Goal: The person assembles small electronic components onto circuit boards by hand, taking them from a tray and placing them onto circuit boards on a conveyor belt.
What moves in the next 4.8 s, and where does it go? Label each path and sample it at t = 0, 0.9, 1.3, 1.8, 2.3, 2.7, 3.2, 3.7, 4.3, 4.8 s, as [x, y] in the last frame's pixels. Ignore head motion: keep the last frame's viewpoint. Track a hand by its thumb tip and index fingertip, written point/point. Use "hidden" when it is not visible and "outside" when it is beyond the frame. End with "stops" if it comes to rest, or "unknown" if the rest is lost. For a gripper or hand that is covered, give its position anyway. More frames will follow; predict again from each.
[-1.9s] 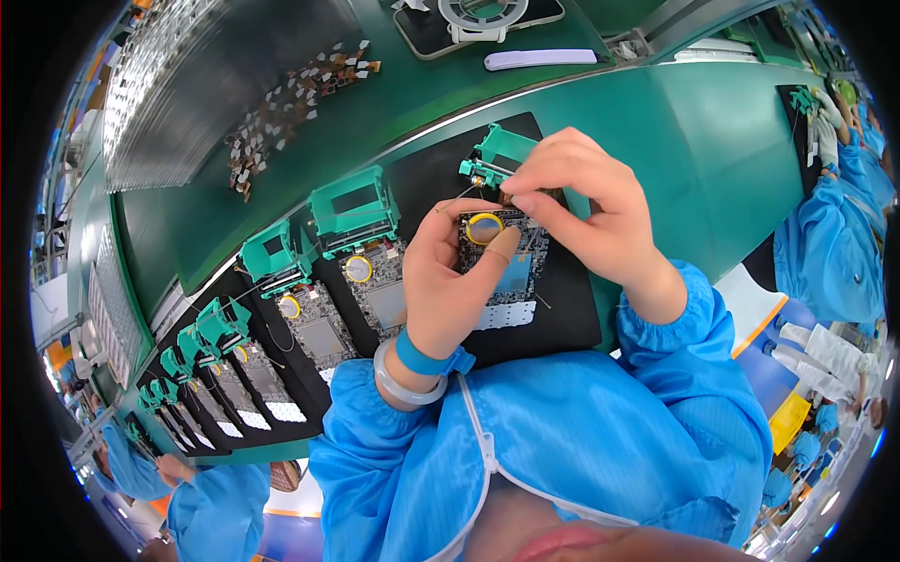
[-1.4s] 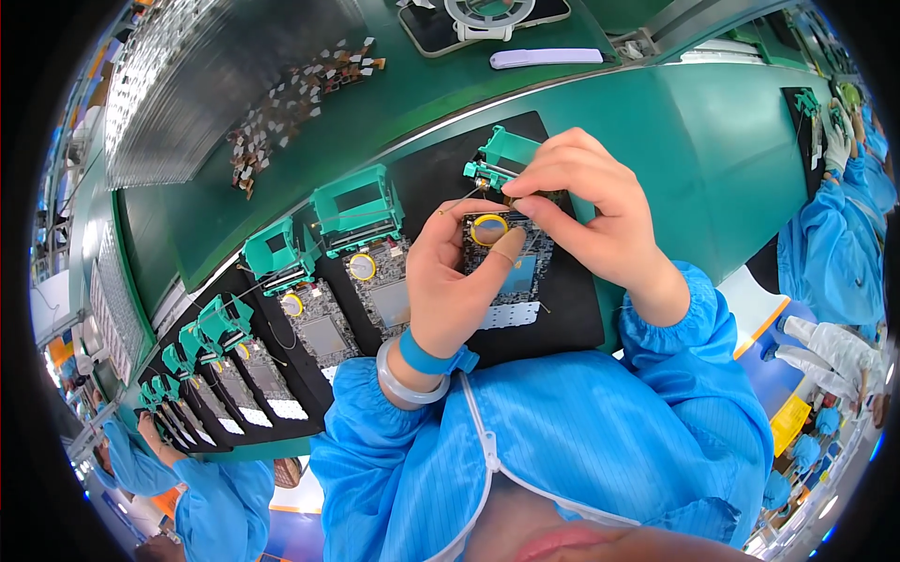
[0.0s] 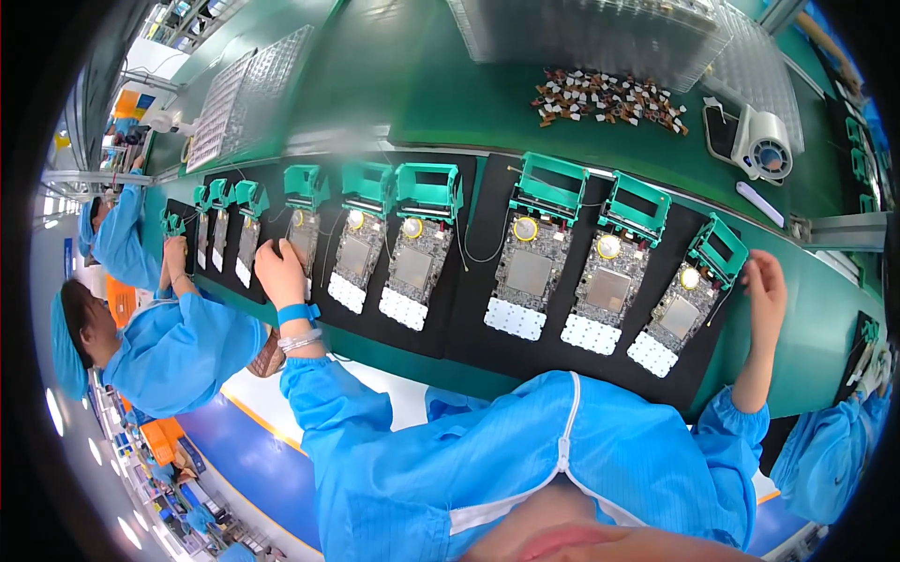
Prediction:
circuit board with green housing: [302, 229] [302, 229] [321, 224] [291, 207] [286, 208] [281, 206] [281, 208] [278, 209] [263, 193] [283, 200]
black foam mat: [363, 253] [285, 225] stops
small flex cable component: hidden hidden [356, 93] [307, 131] [333, 119] [266, 184] [269, 190] [278, 194] hidden hidden
left hand: [281, 239]/[267, 240] [294, 214]/[286, 214] [327, 235]/[314, 206] [300, 208]/[297, 188] [292, 210]/[291, 192] [291, 208]/[286, 189] [290, 206]/[286, 188] [283, 203]/[279, 192] [259, 185]/[255, 176] [297, 209]/[276, 182]
right hand: [754, 263]/[754, 249] [382, 136]/[376, 112] [362, 102]/[364, 94] [310, 133]/[315, 126] [333, 123]/[336, 112] [275, 186]/[266, 178] [277, 190]/[269, 185] [286, 198]/[268, 173] [327, 181]/[329, 174] [378, 172]/[374, 159]

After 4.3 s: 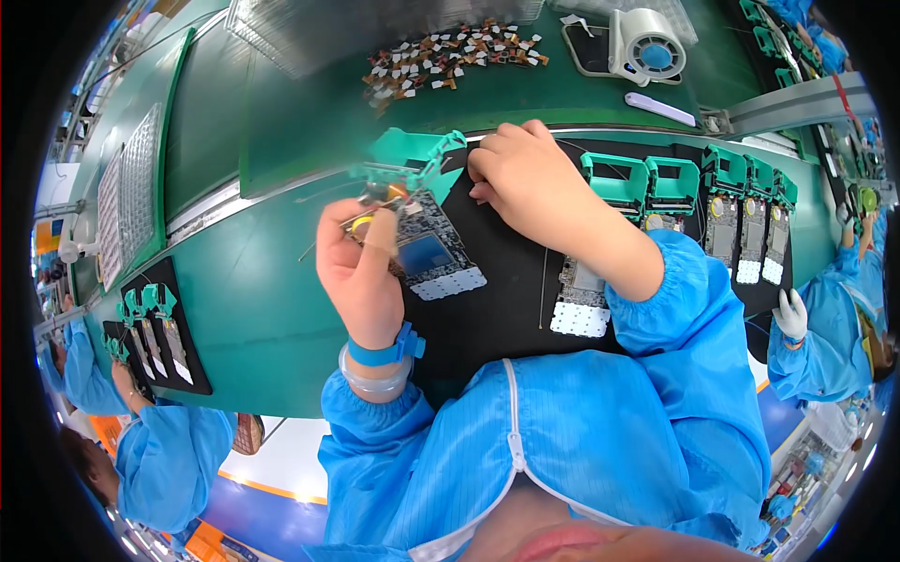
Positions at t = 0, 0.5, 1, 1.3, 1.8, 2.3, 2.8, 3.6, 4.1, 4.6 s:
circuit board with green housing: [413, 225] [441, 228] [410, 249] stops
circuit board with green housing: [588, 267] [588, 267] [588, 267] [595, 256] [567, 246] [568, 250] [561, 251] [552, 234] stops
circuit board with green housing: [668, 222] [668, 222] [668, 222] [668, 222] [668, 222] [668, 222] [668, 222] [668, 222] [668, 222] [695, 233]
small flex cable component: hidden [619, 153] [607, 165] [597, 172] [570, 213] [569, 225] [575, 232] hidden hidden hidden
small flex cable component: hidden hidden hidden hidden hidden hidden hidden [543, 63] [612, 92] [683, 177]
left hand: [387, 215]/[365, 202] [461, 237]/[411, 203] [579, 271]/[545, 232] [591, 268]/[566, 231] [564, 250]/[550, 220] [566, 252]/[553, 223] [567, 247]/[553, 229] [551, 224]/[547, 208] [644, 278]/[625, 229] [649, 243]/[641, 201]
right hand: [480, 187]/[487, 176] [622, 162]/[622, 147] [615, 172]/[615, 156] [609, 183]/[606, 168] [590, 220]/[581, 208] [589, 226]/[575, 216] [587, 247]/[587, 221] [556, 69]/[557, 58] [618, 100]/[608, 85] [686, 184]/[687, 160]

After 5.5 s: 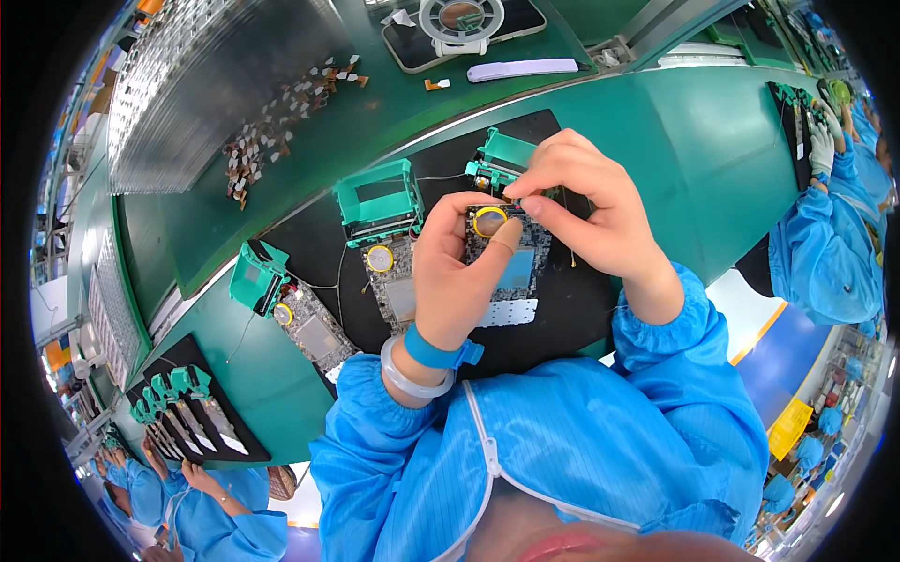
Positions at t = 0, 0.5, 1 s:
circuit board with green housing: [509, 236] [483, 246] [498, 235]
left hand: [517, 230]/[496, 200] [516, 225]/[495, 204] [341, 321]/[300, 305]
right hand: [533, 203]/[515, 191] [535, 212]/[521, 180] [538, 175]/[537, 119]

